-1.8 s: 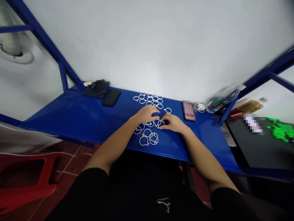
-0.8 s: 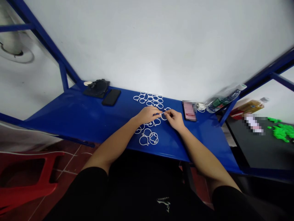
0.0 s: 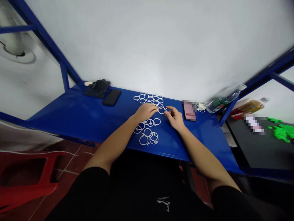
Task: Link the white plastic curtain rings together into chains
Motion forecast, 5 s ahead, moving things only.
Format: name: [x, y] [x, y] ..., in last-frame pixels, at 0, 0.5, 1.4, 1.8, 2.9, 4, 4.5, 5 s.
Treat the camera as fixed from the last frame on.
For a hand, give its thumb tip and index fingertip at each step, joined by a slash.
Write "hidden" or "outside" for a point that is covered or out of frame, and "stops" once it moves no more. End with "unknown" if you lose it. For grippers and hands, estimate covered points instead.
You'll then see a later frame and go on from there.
white plastic curtain ring: [162, 110] [151, 109] hidden hidden hidden hidden hidden hidden
white plastic curtain ring: [157, 122] [157, 121] [161, 117] [161, 116] hidden hidden hidden hidden
white plastic curtain ring: [150, 123] [150, 123] [150, 123] [150, 123] [150, 123] [150, 123] [150, 123] [158, 119]
left hand: [158, 110]/[158, 111] [155, 109]/[156, 107] [160, 115]/[158, 118] [161, 116]/[157, 119] [154, 118]/[152, 118] [158, 116]/[156, 116] [156, 117]/[154, 117] [157, 122]/[157, 118]
right hand: [165, 112]/[165, 108] [158, 126]/[154, 123] [163, 115]/[160, 116] [162, 115]/[159, 116] [159, 119]/[158, 118] [159, 120]/[158, 119] [159, 120]/[157, 119] [157, 124]/[156, 119]

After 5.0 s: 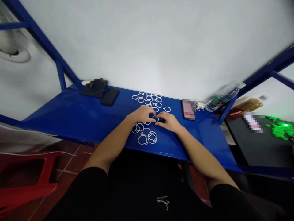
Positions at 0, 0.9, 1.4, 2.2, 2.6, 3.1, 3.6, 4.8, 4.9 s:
white plastic curtain ring: [155, 118] [158, 114] [160, 116] [136, 104] stops
white plastic curtain ring: hidden hidden hidden [148, 121] [148, 121] [148, 121] [152, 117] [156, 110] [147, 100]
left hand: [155, 121]/[156, 117] [157, 113]/[157, 114] [159, 115]/[157, 117] [136, 103]/[136, 102] [144, 107]/[143, 105] [150, 110]/[149, 108] [157, 116]/[157, 116] [155, 108]/[157, 108] [147, 100]/[148, 99]
right hand: [156, 123]/[155, 118] [158, 118]/[158, 117] [161, 115]/[159, 116] [159, 117]/[157, 117] [158, 118]/[157, 118] [158, 119]/[157, 118] [158, 118]/[157, 117] [160, 114]/[159, 114] [160, 116]/[158, 114]

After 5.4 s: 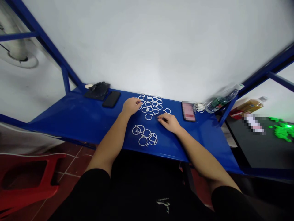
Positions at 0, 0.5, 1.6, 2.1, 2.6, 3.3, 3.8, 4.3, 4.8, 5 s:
white plastic curtain ring: [140, 129] [140, 129] [140, 129] [140, 129] [145, 123] [157, 114] [158, 118] [158, 118] [167, 111] [167, 111]
white plastic curtain ring: [138, 102] [130, 103] stops
white plastic curtain ring: [148, 117] [151, 116] [160, 116] [166, 112] [167, 104] stops
left hand: [142, 103]/[141, 103] [152, 116]/[153, 117] [160, 114]/[160, 116] [141, 124]/[142, 117] [146, 122]/[144, 121] [156, 113]/[155, 115] [160, 115]/[160, 116] [159, 115]/[159, 116] [141, 129]/[142, 122] [143, 128]/[143, 122]
right hand: [159, 119]/[157, 119] [159, 119]/[157, 118] [162, 115]/[159, 115] [165, 115]/[164, 115] [163, 117]/[163, 115] [161, 118]/[159, 116] [162, 115]/[160, 115] [163, 116]/[161, 116] [167, 114]/[165, 113] [164, 117]/[163, 116]

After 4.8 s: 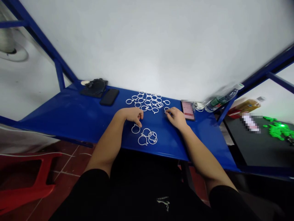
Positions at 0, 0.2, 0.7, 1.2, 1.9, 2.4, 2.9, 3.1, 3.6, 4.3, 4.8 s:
white plastic curtain ring: [153, 135] [153, 135] [153, 135] [154, 130] [157, 122] [162, 113] [161, 114] [161, 114] [162, 114] [167, 109] [167, 107]
white plastic curtain ring: [153, 139] [153, 139] [153, 139] [154, 133] [155, 125] [155, 125] [155, 125] [155, 125] [155, 125] [156, 120] [159, 118]
left hand: [140, 128]/[141, 120] [142, 127]/[142, 121] [144, 128]/[144, 121] [142, 126]/[142, 120] [155, 117]/[156, 117] [159, 115]/[160, 114] [160, 114]/[160, 116] [160, 114]/[160, 115] [160, 114]/[161, 114] [157, 117]/[157, 118] [160, 115]/[160, 116]
right hand: [167, 113]/[165, 112] [163, 116]/[163, 115] [161, 117]/[160, 114] [154, 128]/[155, 126] [157, 128]/[157, 123] [161, 116]/[161, 118] [162, 116]/[162, 114] [162, 116]/[161, 115] [164, 114]/[162, 114] [165, 114]/[165, 114] [161, 116]/[160, 115]

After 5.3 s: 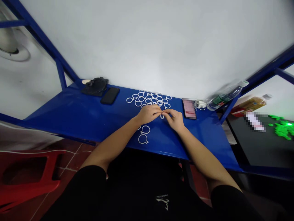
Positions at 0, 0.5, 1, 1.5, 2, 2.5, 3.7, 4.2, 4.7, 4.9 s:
white plastic curtain ring: [138, 127] [138, 127] [138, 127] [138, 127] [138, 127] [138, 127] [154, 115] [160, 114] stops
white plastic curtain ring: [146, 129] [146, 129] [146, 129] [159, 112] [162, 111] [160, 110] hidden hidden hidden hidden
white plastic curtain ring: [162, 115] [162, 115] [165, 108] hidden hidden hidden hidden hidden hidden hidden
left hand: [161, 112]/[162, 114] [161, 112]/[164, 114] [144, 121]/[146, 115] [156, 108]/[158, 109] [160, 111]/[162, 112] [158, 111]/[159, 111] [155, 111]/[157, 109] [160, 112]/[160, 114] stops
right hand: [162, 113]/[161, 113] [163, 112]/[162, 113] [153, 127]/[148, 126] [160, 116]/[159, 117] [163, 112]/[162, 112] [164, 112]/[162, 112] [160, 114]/[158, 110] [162, 112]/[159, 110] [160, 112]/[160, 113] [159, 112]/[160, 114]

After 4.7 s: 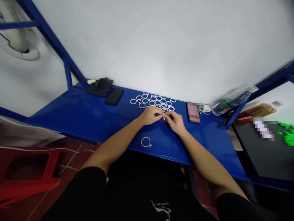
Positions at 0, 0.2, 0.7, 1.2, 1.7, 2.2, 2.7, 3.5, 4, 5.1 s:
white plastic curtain ring: [146, 142] [146, 142] [145, 139] [158, 116] [165, 113] [165, 112] [161, 118] stops
white plastic curtain ring: [164, 117] [164, 117] [134, 106] [136, 107] [136, 107] [136, 107] hidden hidden hidden hidden
left hand: [163, 114]/[164, 115] [163, 115]/[164, 117] [135, 102]/[133, 103] [154, 107]/[154, 108] [163, 114]/[163, 114] [161, 114]/[161, 117] [150, 104]/[147, 97] [157, 102]/[154, 94] [157, 106]/[155, 102] [154, 101]/[151, 94]
right hand: [164, 115]/[164, 116] [164, 115]/[164, 116] [147, 148]/[144, 142] [160, 119]/[159, 119] [163, 115]/[163, 112] [163, 116]/[165, 117] [167, 115]/[167, 115] [162, 100]/[165, 96] [163, 104]/[165, 101] [163, 109]/[165, 100]

